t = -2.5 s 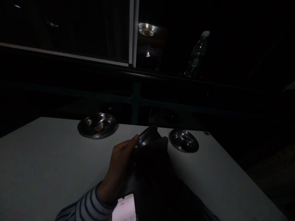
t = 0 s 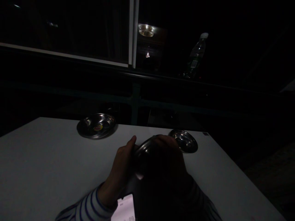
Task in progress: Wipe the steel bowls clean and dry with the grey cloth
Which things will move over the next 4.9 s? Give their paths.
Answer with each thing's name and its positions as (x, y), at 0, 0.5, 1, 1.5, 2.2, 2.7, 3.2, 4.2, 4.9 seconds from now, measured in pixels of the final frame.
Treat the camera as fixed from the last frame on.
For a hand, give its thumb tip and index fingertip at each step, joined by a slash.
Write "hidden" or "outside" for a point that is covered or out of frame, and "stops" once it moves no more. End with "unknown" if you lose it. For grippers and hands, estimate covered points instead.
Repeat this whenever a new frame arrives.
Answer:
shallow steel bowl: (147, 157) (143, 156) (141, 152) (144, 153) (144, 151) (146, 153) (146, 153) (146, 154) (147, 155)
grey cloth: (157, 146) (157, 148) (150, 147) (156, 147) (155, 146) (152, 147) (155, 146) (161, 141) (152, 147)
left hand: (138, 137)/(137, 157) (138, 139)/(144, 151) (140, 141)/(144, 144) (142, 140)/(147, 147) (143, 141)/(144, 149) (139, 138)/(137, 152) stops
right hand: (151, 150)/(150, 143) (139, 162)/(135, 156) (129, 180)/(126, 168) (139, 162)/(136, 154) (141, 162)/(139, 151) (145, 159)/(146, 146) (151, 153)/(151, 140) (160, 147)/(157, 137) (148, 155)/(147, 144)

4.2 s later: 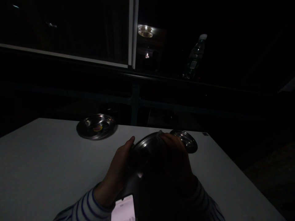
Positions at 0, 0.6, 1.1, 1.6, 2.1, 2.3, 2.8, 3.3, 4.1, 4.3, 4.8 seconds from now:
grey cloth: (160, 142) (152, 148) (156, 149) (158, 145) (155, 143) (153, 145) (149, 149) (154, 147) stops
right hand: (160, 148)/(157, 138) (148, 155)/(147, 144) (139, 167)/(136, 156) (156, 149)/(153, 141) (155, 149)/(152, 141) (150, 154)/(149, 143) (142, 159)/(142, 150) (140, 167)/(136, 155) (137, 171)/(135, 161) (141, 164)/(139, 154) (151, 156)/(149, 147)

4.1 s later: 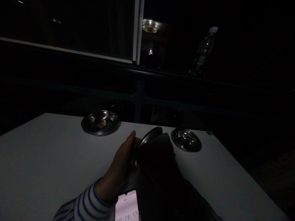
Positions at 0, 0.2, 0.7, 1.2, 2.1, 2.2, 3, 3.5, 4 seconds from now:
right hand: (141, 167)/(139, 157) (145, 160)/(144, 151) (156, 153)/(153, 144) (143, 162)/(143, 155) (153, 155)/(151, 144) (152, 155)/(150, 145) (155, 151)/(153, 141) (140, 167)/(138, 157) (138, 169)/(136, 158)

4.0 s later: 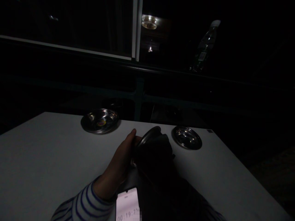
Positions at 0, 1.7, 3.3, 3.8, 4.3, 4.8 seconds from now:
grey cloth: (157, 144) (157, 139) (162, 138) (162, 139) stops
left hand: (138, 129)/(140, 147) (145, 134)/(148, 144) (141, 133)/(144, 144) (143, 134)/(145, 145) (143, 133)/(144, 146) (142, 134)/(142, 148)
right hand: (138, 167)/(136, 156) (144, 161)/(140, 152) (164, 145)/(160, 137) (159, 148)/(156, 140) (146, 155)/(143, 151) (147, 159)/(142, 149)

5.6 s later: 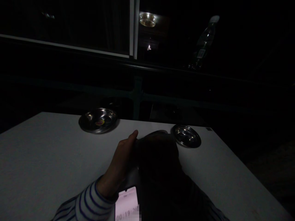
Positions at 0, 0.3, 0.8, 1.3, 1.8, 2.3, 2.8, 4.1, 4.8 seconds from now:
shallow steel bowl: (150, 150) (148, 149) (150, 151) (149, 146) (144, 148) (145, 149) (145, 146) hidden (149, 149)
grey cloth: (158, 141) (163, 138) (158, 143) (163, 134) (156, 141) (162, 137) (154, 139) (165, 138) (165, 138)
left hand: (140, 131)/(138, 148) (136, 130)/(135, 148) (138, 131)/(139, 150) (143, 130)/(150, 141) (145, 137)/(149, 138) (141, 132)/(144, 141) (138, 131)/(138, 142) unknown
right hand: (141, 158)/(139, 146) (163, 138)/(158, 133) (140, 162)/(135, 152) (166, 138)/(161, 129) (143, 158)/(139, 149) (163, 140)/(157, 135) (150, 150)/(150, 144) (163, 139)/(159, 134) (160, 141)/(156, 135)

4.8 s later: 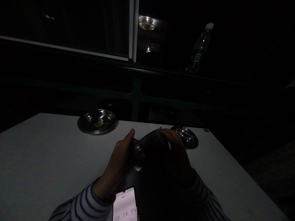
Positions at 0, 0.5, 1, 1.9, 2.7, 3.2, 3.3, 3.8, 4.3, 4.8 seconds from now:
shallow steel bowl: (147, 150) (141, 149) (141, 146) (145, 148) (148, 147) (145, 146) (145, 145) (144, 144) (147, 144) (143, 146)
grey cloth: (163, 139) (153, 143) (151, 140) (157, 136) (160, 136) (155, 136) (158, 135) (156, 133) (159, 134) (156, 135)
left hand: (136, 131)/(137, 153) (135, 132)/(139, 146) (138, 134)/(143, 138) (144, 139)/(148, 146) (139, 133)/(142, 143) (138, 134)/(140, 143) (138, 133)/(139, 142) (138, 133)/(141, 140) (146, 140)/(151, 139) (141, 133)/(142, 145)
right hand: (157, 142)/(154, 136) (139, 165)/(134, 151) (135, 162)/(130, 154) (155, 148)/(153, 135) (163, 140)/(159, 137) (151, 153)/(148, 143) (161, 143)/(157, 137) (156, 147)/(153, 140) (146, 159)/(142, 147) (147, 157)/(145, 147)

